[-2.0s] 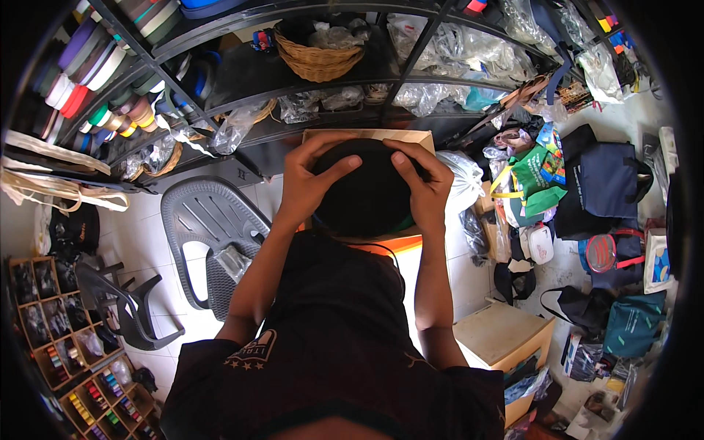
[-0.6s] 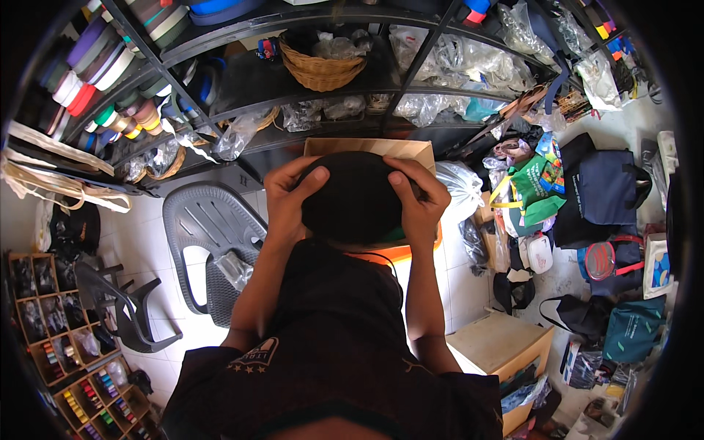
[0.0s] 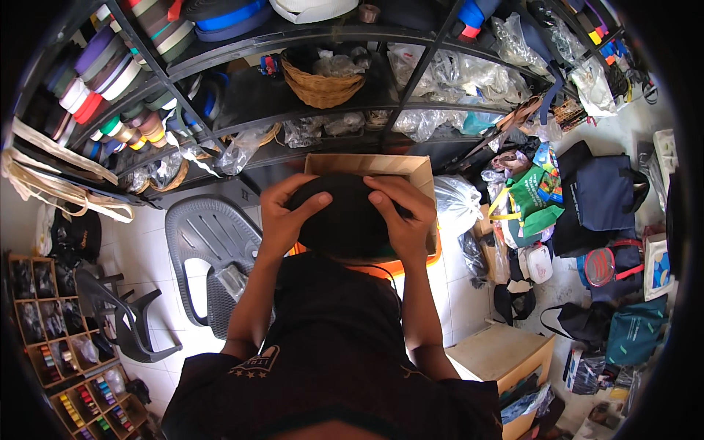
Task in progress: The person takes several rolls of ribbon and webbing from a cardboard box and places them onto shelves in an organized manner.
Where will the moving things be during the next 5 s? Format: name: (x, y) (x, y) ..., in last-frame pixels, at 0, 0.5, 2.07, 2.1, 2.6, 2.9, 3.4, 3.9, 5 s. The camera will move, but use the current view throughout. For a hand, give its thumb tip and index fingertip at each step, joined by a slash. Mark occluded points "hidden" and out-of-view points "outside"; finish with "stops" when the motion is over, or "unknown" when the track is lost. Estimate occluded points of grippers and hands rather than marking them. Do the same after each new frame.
black webbing roll: (344, 214) (350, 194) (334, 191) (334, 189) (357, 190) (347, 177) (327, 168) (292, 155) outside
left hand: (327, 194)/(323, 183) (317, 185)/(317, 174) (312, 188)/(304, 176) (311, 188)/(303, 176) (341, 179)/(337, 169) (324, 180)/(322, 171) (305, 176)/(301, 170) (272, 175)/(269, 169) outside/(237, 1)
right hand: (372, 194)/(371, 178) (401, 178)/(403, 165) (394, 181)/(399, 160) (395, 181)/(399, 159) (408, 163)/(403, 149) (398, 166)/(396, 150) (387, 160)/(388, 144) (343, 178)/(354, 158) outside

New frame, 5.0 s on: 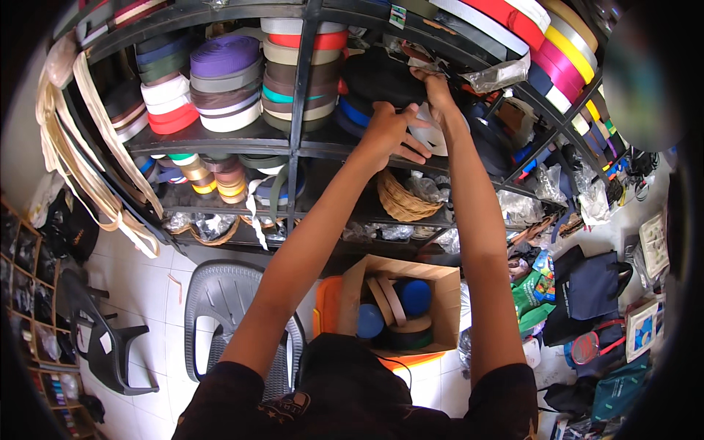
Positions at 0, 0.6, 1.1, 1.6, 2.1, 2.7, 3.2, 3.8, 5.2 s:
black webbing roll: (384, 79) (389, 91) (395, 102) stops
light blue webbing roll: (368, 321) (368, 321) (368, 321) (368, 321) (359, 325) (362, 339) (384, 335) (418, 278) (386, 80)
left hand: (420, 102)/(400, 113) (380, 206)/(353, 238) (381, 321)/(375, 338) (379, 343)/(373, 344) (355, 329)/(354, 304) (358, 339)/(354, 328) (378, 334)/(375, 325) (412, 297)/(397, 277) (392, 98)/(360, 75)
right hand: (413, 69)/(406, 67) (437, 78)/(428, 75) (420, 321)/(418, 320) (401, 314)/(400, 309) (449, 375)/(447, 373) (407, 413)/(407, 411) (406, 349)/(411, 344) (440, 293)/(438, 274) (416, 91)/(418, 88)

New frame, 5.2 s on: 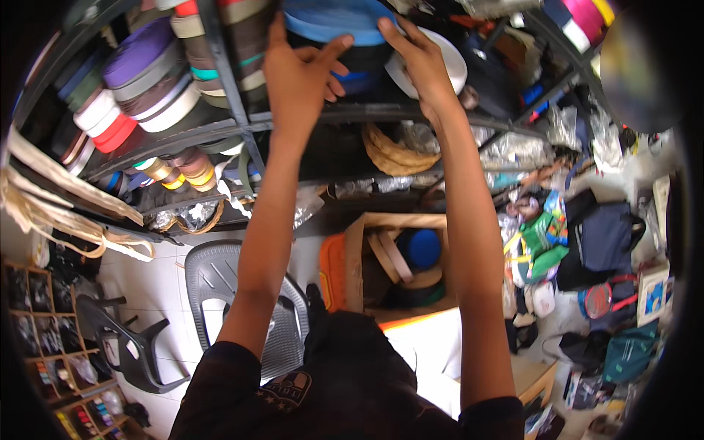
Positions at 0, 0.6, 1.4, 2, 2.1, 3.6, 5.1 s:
royal blue webbing roll: (424, 249) (424, 249) (414, 250) (407, 247) (417, 253) (452, 273) (498, 243)
left hand: (347, 40)/(301, 20) (400, 242)/(399, 244) (404, 262)/(398, 249) (398, 250)/(388, 234) (409, 257)/(402, 235) (438, 286)/(449, 260) (462, 228)/(453, 208)
right hand: (381, 26)/(387, 22) (434, 263)/(429, 260) (412, 309)/(411, 304) (410, 303)/(404, 305) (423, 297)/(413, 299) (448, 286)/(472, 254) (522, 273)/(533, 253)

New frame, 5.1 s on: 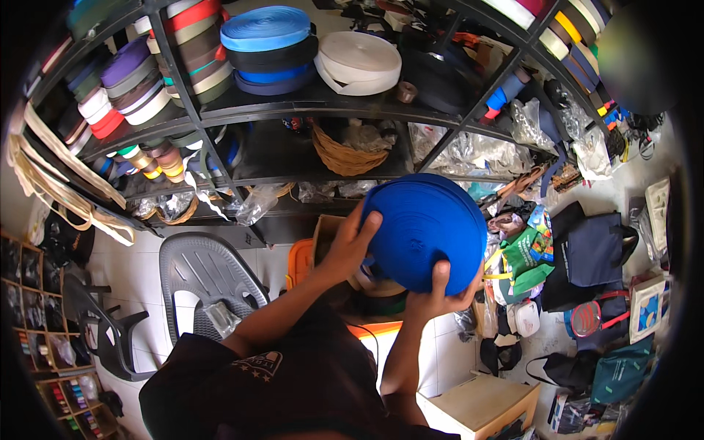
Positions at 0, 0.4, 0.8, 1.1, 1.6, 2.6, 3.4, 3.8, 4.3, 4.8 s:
royal blue webbing roll: (425, 233) (416, 248) (433, 250) (406, 253) (427, 239) (440, 223) (419, 234) (414, 222) (400, 205) (411, 203)
left hand: (378, 213)/(380, 198) (357, 206)/(373, 201) (363, 215)/(397, 218) (359, 226)/(370, 199) (386, 245)/(379, 192) (382, 236)/(374, 208) (377, 223)/(373, 182) (358, 208)/(360, 180) (359, 188)/(362, 179) (362, 192)/(367, 179)
right hand: (447, 265)/(475, 249) (455, 272)/(481, 246) (468, 292)/(486, 271) (440, 284)/(481, 240) (458, 286)/(475, 260) (467, 271)/(480, 247) (466, 258)/(485, 222) (451, 263)/(474, 231) (437, 239)/(462, 211) (440, 239)/(455, 210)

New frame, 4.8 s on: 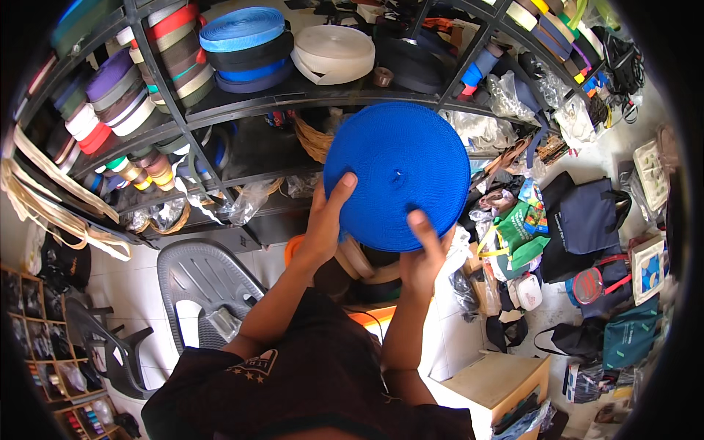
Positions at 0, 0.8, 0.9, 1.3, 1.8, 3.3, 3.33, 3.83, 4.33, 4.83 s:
royal blue webbing roll: (396, 176) (373, 80) (368, 77) (296, 18) (241, 13) stops
left hand: (348, 170)/(352, 160) (357, 103)/(322, 76) (352, 103)/(315, 74) (287, 42)/(249, 29) (232, 14)/(198, 25) (243, 332)/(244, 331) (242, 333)/(244, 332) (218, 368)/(220, 371) (214, 376)/(216, 378) (270, 267)/(270, 261)
right hand: (428, 207)/(441, 181) (412, 92)/(425, 93) (409, 94)/(422, 91) (318, 33)/(363, 21) (254, 25)/(293, 10) (363, 270)/(366, 269) (367, 269)/(371, 268) (371, 255)/(392, 237) (379, 253)/(394, 235) (393, 257)/(402, 250)

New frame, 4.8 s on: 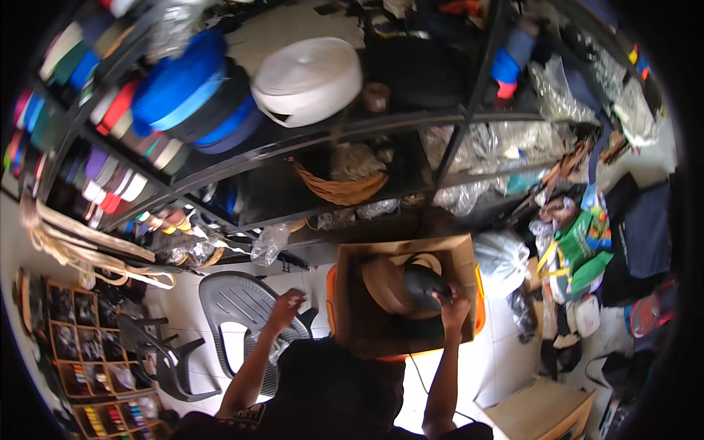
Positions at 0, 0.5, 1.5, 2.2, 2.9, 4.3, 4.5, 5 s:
black webbing roll: (426, 286) (395, 254) (397, 309) (396, 326) (467, 386) outside outside (358, 309)
left hand: (301, 304)/(302, 298) (379, 249)/(370, 217) (379, 236)/(374, 213) (323, 209)/(344, 234) (381, 255)/(409, 230) (53, 285)/(102, 166) unknown
right hand: (435, 295)/(445, 287) (446, 257)/(452, 246) (463, 294)/(506, 266) (480, 343)/(536, 323) (532, 396)/(574, 363) outside/(591, 410) outside/(587, 432) (412, 307)/(450, 275)

